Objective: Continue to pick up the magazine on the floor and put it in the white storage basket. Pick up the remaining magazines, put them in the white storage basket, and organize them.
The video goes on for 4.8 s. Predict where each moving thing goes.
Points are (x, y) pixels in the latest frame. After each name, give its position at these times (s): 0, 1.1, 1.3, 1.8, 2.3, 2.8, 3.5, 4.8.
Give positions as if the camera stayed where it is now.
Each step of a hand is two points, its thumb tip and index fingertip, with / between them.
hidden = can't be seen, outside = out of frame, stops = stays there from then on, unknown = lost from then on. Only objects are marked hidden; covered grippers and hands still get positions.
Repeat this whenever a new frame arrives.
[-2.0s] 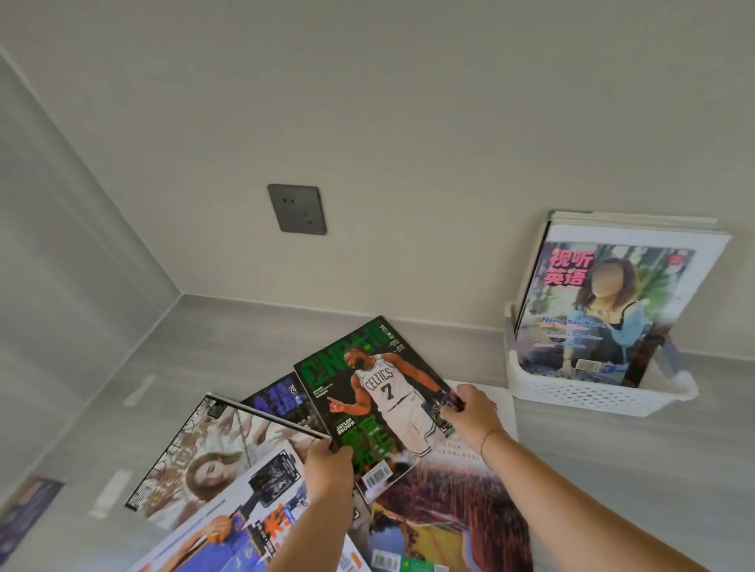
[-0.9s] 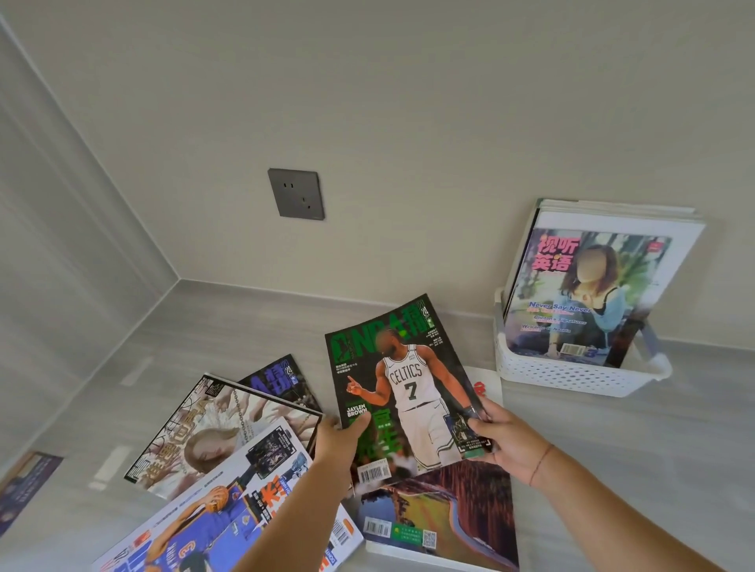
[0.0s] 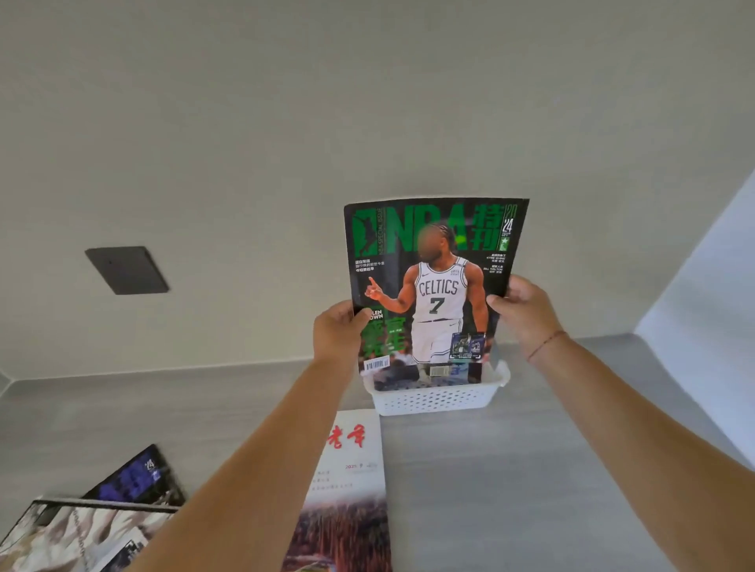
green Celtics NBA magazine: (434, 289) (435, 323) (435, 322) (434, 325) (434, 325) (434, 325) hidden hidden
white magazine with red calligraphy and forest photo: (340, 501) (340, 501) (340, 501) (340, 501) (333, 507) (335, 487) (436, 298) (429, 327)
left hand: (365, 312)/(370, 303) (378, 329)/(381, 316) (383, 333)/(372, 317) (288, 447)/(269, 436) (279, 520)/(255, 521) (258, 509)/(258, 505) (362, 324)/(365, 316) (374, 337)/(380, 329)
right hand: (487, 299)/(482, 284) (468, 317)/(477, 319) (465, 310)/(486, 318) (408, 454)/(411, 435) (368, 521)/(362, 517) (375, 509)/(368, 505) (494, 323)/(492, 314) (491, 338)/(477, 334)

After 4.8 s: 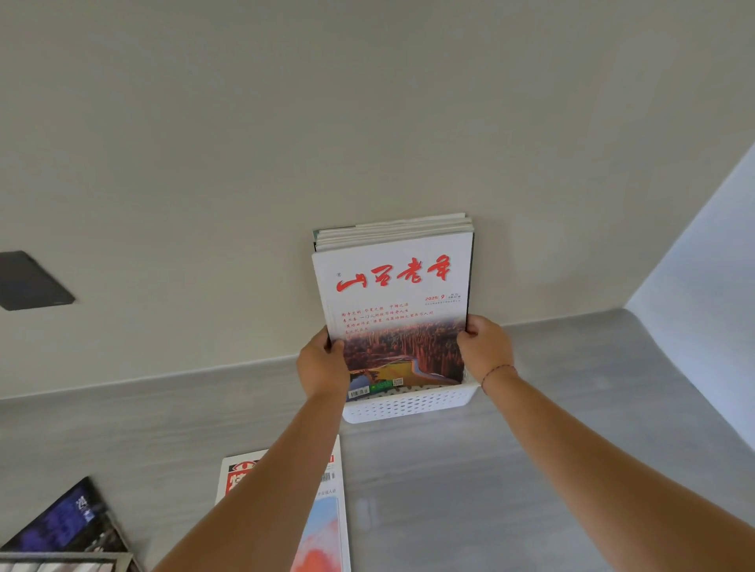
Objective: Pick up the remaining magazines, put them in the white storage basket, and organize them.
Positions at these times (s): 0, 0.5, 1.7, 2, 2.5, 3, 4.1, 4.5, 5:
white magazine with red calligraphy and forest photo: (399, 321) (405, 317) (395, 241) stops
Special Focus magazine with blue and red sky: (313, 531) (313, 531) (329, 513) (342, 458) (408, 280) (400, 328) (414, 321) (440, 290) (440, 290)
left hand: (333, 339)/(340, 328) (303, 388)/(280, 370) (233, 560)/(244, 549) (235, 515)/(249, 503) (326, 302)/(329, 297) (343, 333)/(341, 329) (284, 388)/(278, 380) (126, 554)/(125, 543) outside
right hand: (468, 331)/(452, 327) (447, 374)/(450, 347) (335, 565)/(324, 545) (355, 514)/(347, 494) (454, 306)/(446, 298) (449, 336)/(439, 330) (423, 355)/(430, 337) (221, 548)/(228, 525) outside

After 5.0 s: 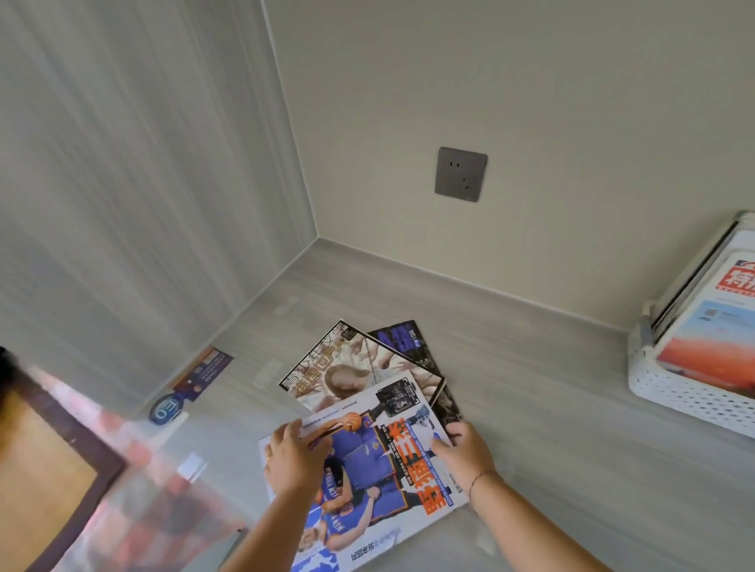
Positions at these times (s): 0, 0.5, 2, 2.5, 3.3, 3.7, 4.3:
white and blue New York NBA magazine: (360, 474) (383, 437) (694, 363) outside (702, 340) (703, 340) (746, 337)
left hand: (326, 437)/(299, 420) (336, 427)/(301, 406) (650, 354)/(662, 340) (735, 286)/(749, 276) (678, 314)/(658, 300) (689, 323)/(681, 306) (517, 358)/(501, 351)
right hand: (429, 438)/(440, 432) (461, 432)/(456, 428) outside outside outside outside (625, 379)/(630, 376)

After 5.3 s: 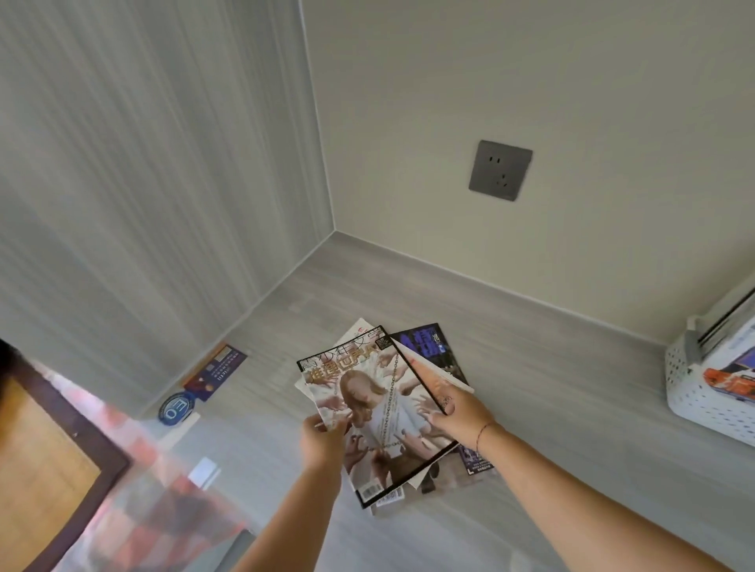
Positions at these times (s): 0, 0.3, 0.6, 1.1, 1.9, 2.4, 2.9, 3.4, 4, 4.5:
black-bordered magazine with woman and reaching hands: (377, 413) (395, 398) (464, 373) (728, 359) outside outside outside stops
Special Focus magazine with pink-orange field: (431, 368) (431, 368) (431, 368) (431, 368) (431, 368) (431, 368) (431, 368) (391, 397) (382, 402) (470, 356)
left hand: (348, 417)/(342, 418) (360, 401)/(360, 388) (435, 368)/(443, 365) (699, 340)/(713, 342) (738, 341)/(746, 340) (738, 342)/(735, 345) (593, 369)/(588, 369) (373, 406)/(350, 404) (356, 412)/(358, 406) (431, 363)/(441, 359)
right hand: (426, 410)/(430, 384) (434, 412)/(443, 405) (510, 392)/(510, 382) outside outside outside (715, 388)/(726, 388) (469, 398)/(475, 369) (431, 413)/(436, 389) (493, 383)/(491, 370)

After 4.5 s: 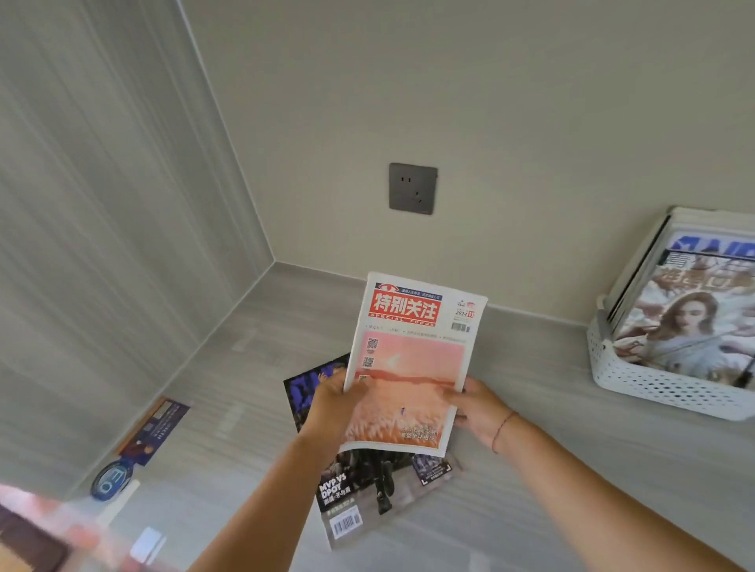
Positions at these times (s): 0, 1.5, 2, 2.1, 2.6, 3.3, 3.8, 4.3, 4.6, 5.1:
Special Focus magazine with pink-orange field: (409, 368) (673, 331) (671, 329) (673, 329) (701, 322) stops
black NBA magazine with purple title: (366, 466) (366, 466) (366, 466) (366, 466) (366, 466) (366, 431) (367, 434) (491, 358) (660, 313) outside
left hand: (370, 382)/(379, 376) (639, 324)/(628, 321) (627, 328)/(628, 326) (627, 328)/(625, 325) (509, 366)/(503, 364) (325, 434)/(294, 444) (334, 425)/(317, 429) (426, 377)/(432, 372) (560, 322)/(568, 315) (671, 287)/(669, 277)
right hand: (432, 390)/(430, 378) outside outside outside/(754, 368) (640, 380)/(648, 369) (421, 430)/(426, 432) (419, 446)/(410, 432) (544, 406)/(537, 388) (692, 370)/(693, 350) outside

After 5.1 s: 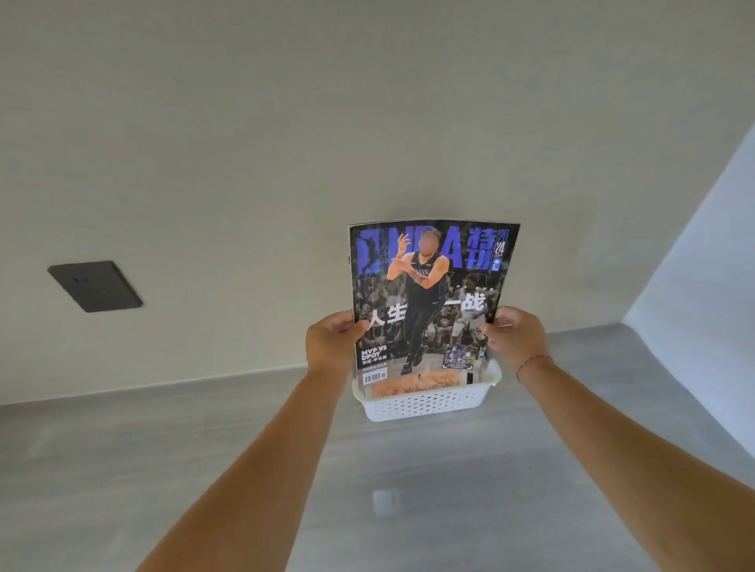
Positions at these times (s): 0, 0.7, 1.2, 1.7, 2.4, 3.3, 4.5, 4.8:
white and blue New York NBA magazine: (419, 266) (419, 266) (419, 266) (419, 266) (419, 274) (707, 361) hidden hidden
black NBA magazine with purple title: (427, 307) (423, 327) (425, 329) (423, 330) (429, 332) (722, 450) outside outside
white perforated storage basket: (427, 403) (427, 403) (427, 403) (438, 378) (444, 380) (737, 538) outside outside
stack of white-edged magazines: (415, 244) (415, 244) (415, 244) (415, 244) (418, 252) (728, 333) outside outside
left hand: (366, 323)/(365, 313) (371, 356)/(364, 355) (370, 352)/(360, 351) (400, 349)/(382, 328) (402, 346)/(388, 333) (625, 433)/(608, 401) (687, 438)/(707, 436) (694, 433)/(705, 426)
right hand: (481, 325)/(482, 327) (477, 348)/(477, 351) (478, 340)/(481, 347) (449, 335)/(456, 305) (454, 347)/(462, 319) (729, 490)/(752, 464) outside outside

